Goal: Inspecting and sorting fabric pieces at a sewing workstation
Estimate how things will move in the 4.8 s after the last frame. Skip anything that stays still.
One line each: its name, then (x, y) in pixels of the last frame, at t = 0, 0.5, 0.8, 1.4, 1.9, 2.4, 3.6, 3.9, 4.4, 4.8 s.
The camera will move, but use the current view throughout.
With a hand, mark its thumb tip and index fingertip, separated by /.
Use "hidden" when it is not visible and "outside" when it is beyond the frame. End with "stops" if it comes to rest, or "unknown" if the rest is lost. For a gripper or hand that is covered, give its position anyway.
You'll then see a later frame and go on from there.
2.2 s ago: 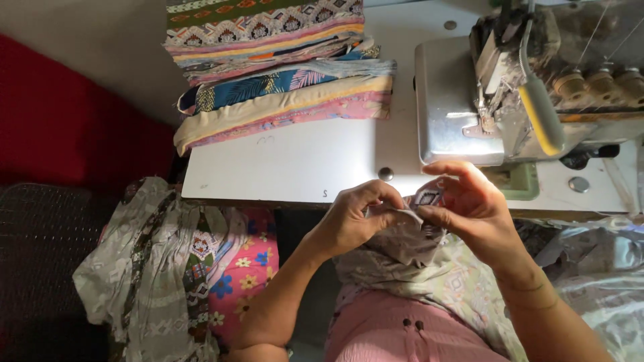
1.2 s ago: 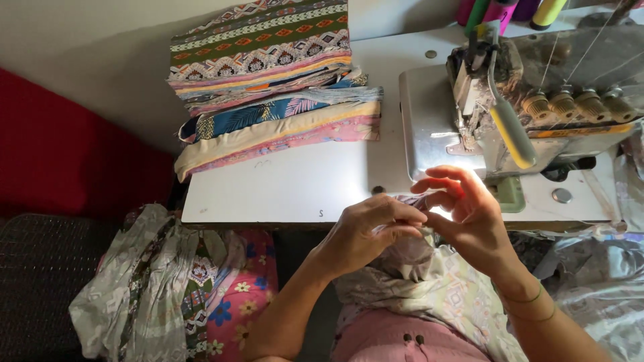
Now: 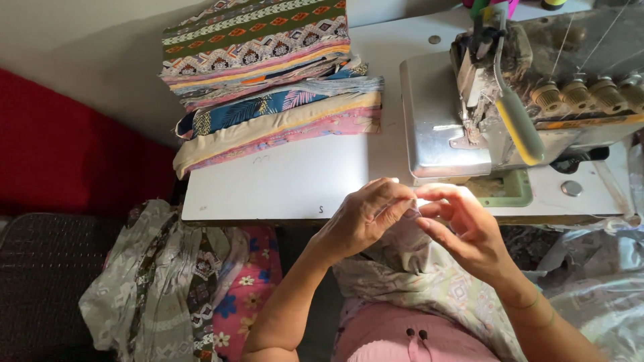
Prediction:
pale green patterned shirt, inside out: (415, 261) (409, 260) (413, 261) (429, 257) (430, 257) (432, 243) (429, 232) (431, 239) (436, 234) (444, 226)
left hand: (407, 206)/(413, 202) (401, 195)/(402, 189) (378, 173)/(384, 166) (397, 172)/(397, 166) (419, 173)/(424, 166) (453, 148)/(457, 138) (442, 127)/(452, 116) (458, 173)/(469, 158) (468, 159)/(471, 134) (453, 147)/(469, 126)
right hand: (418, 229)/(425, 198) (412, 224)/(417, 212) (428, 238)/(436, 223) (456, 241)/(463, 236) (448, 244)/(449, 231) (461, 221)/(470, 200) (468, 205)/(469, 154) (472, 214)/(479, 159) (476, 194)/(489, 137) (489, 189)/(505, 166)

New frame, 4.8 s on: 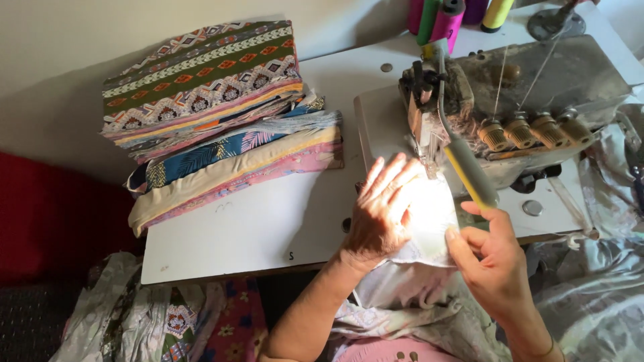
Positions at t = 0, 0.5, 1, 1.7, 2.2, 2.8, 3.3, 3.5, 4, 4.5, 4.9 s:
pale green patterned shirt, inside out: (413, 282) (416, 273) (412, 279) (359, 294) (341, 295) (341, 285) (345, 284) (343, 288) (310, 245) (340, 234) (338, 232)
left hand: (409, 199)/(423, 177) (408, 279)/(395, 275) (368, 332)/(366, 318) (208, 330)/(195, 319) outside/(171, 349) outside/(182, 339) unknown
right hand: (452, 235)/(465, 209) (443, 236)/(457, 224) (460, 276)/(456, 254) (464, 289)/(460, 288) (471, 291)/(475, 290) (472, 277)/(462, 267) (483, 281)/(479, 281) (484, 285)/(480, 284) (465, 244)/(465, 255) (448, 273)/(448, 268) (435, 292)/(433, 277)

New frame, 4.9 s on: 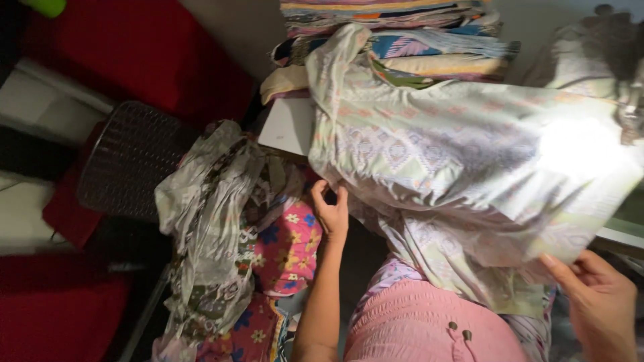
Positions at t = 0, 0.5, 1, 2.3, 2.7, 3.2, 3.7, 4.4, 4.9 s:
pale green patterned shirt, inside out: (463, 161) (450, 169) (447, 171) (459, 150) (457, 158) (471, 169) (458, 156) (474, 160) (490, 160)
left hand: (337, 187)/(325, 183) (269, 177)/(263, 177) (246, 155)/(242, 159) (269, 69)/(266, 76) (261, 72)/(259, 77) (276, 74)/(275, 59) (520, 311)/(525, 299) (542, 339)/(547, 337) (522, 327)/(530, 322)
right hand: (547, 257)/(550, 244) (579, 291)/(573, 279) (576, 287)/(567, 276) (529, 269)/(536, 266) (523, 304)/(524, 283) (535, 313)/(554, 322) (507, 315)/(517, 311) (523, 340)/(533, 335) (565, 266)/(584, 254)

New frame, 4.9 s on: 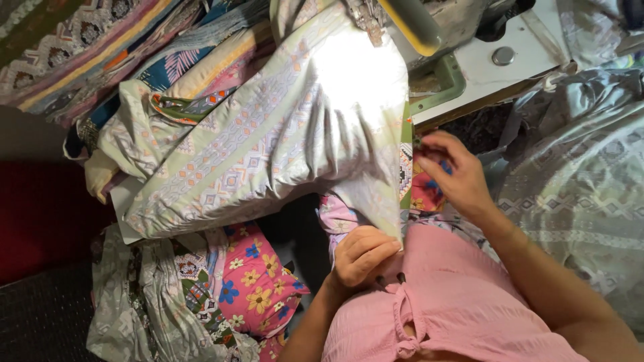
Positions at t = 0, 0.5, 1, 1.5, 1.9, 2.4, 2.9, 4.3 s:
pale green patterned shirt, inside out: (282, 136) (286, 135) (286, 134) (302, 134) (285, 161) (258, 157) (236, 132) (194, 109)
left hand: (399, 254)/(402, 246) (421, 253)/(427, 245) (424, 238)/(429, 235) (194, 239)/(175, 242) (121, 268)/(130, 268) outside (291, 53)/(293, 23) outside
right hand: (417, 163)/(422, 142) (425, 221)/(427, 209) (443, 232)/(438, 224) (439, 229)/(446, 227) (435, 234)/(443, 223) (430, 210)/(439, 198) (411, 163)/(423, 151) (550, 36)/(546, 41)

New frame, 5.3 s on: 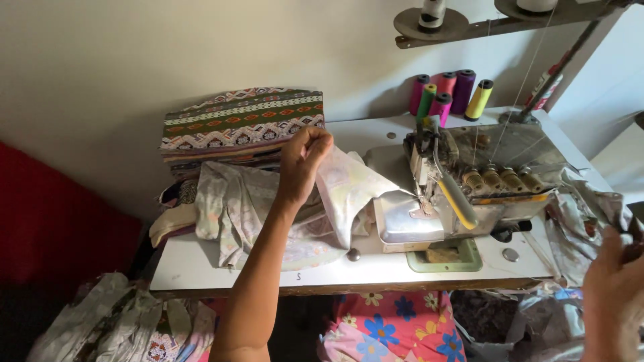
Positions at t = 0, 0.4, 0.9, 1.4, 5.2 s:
pale green patterned shirt, inside out: (282, 206) (301, 219) (292, 233) (303, 243) hidden
dark-handled scissors: (630, 239) (429, 217) hidden hidden hidden
left hand: (329, 139)/(330, 145) (354, 164)/(352, 170) (433, 323)/(444, 310) (238, 225)/(223, 231) (305, 248)/(295, 227)
right hand: (606, 230)/(619, 234) (430, 231)/(436, 231) (536, 253)/(537, 268) (416, 285)/(433, 308) (416, 333)/(417, 327)

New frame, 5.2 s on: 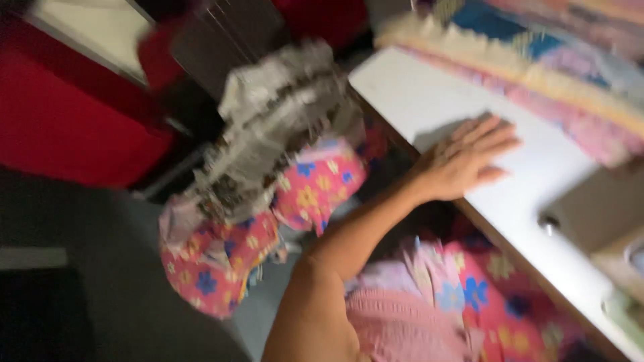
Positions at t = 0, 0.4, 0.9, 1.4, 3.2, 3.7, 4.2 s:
pale green patterned shirt, inside out: (277, 121) (277, 121) (277, 121) (277, 121) (277, 121) (277, 121) (230, 98)
pink floral fabric: (483, 292) (458, 281) (449, 305) (490, 306) (476, 311) (433, 251) (433, 251)
left hand: (502, 173)/(517, 144) (496, 173)/(503, 143) (499, 176)/(506, 147) (502, 179)/(511, 150) (484, 169)/(494, 155) (328, 94)/(321, 81) (260, 49)/(262, 42)
right hand: (510, 339)/(516, 336) (478, 334)/(476, 322) (472, 357)/(459, 348) (450, 305)/(453, 310) (495, 358)/(510, 346) unknown

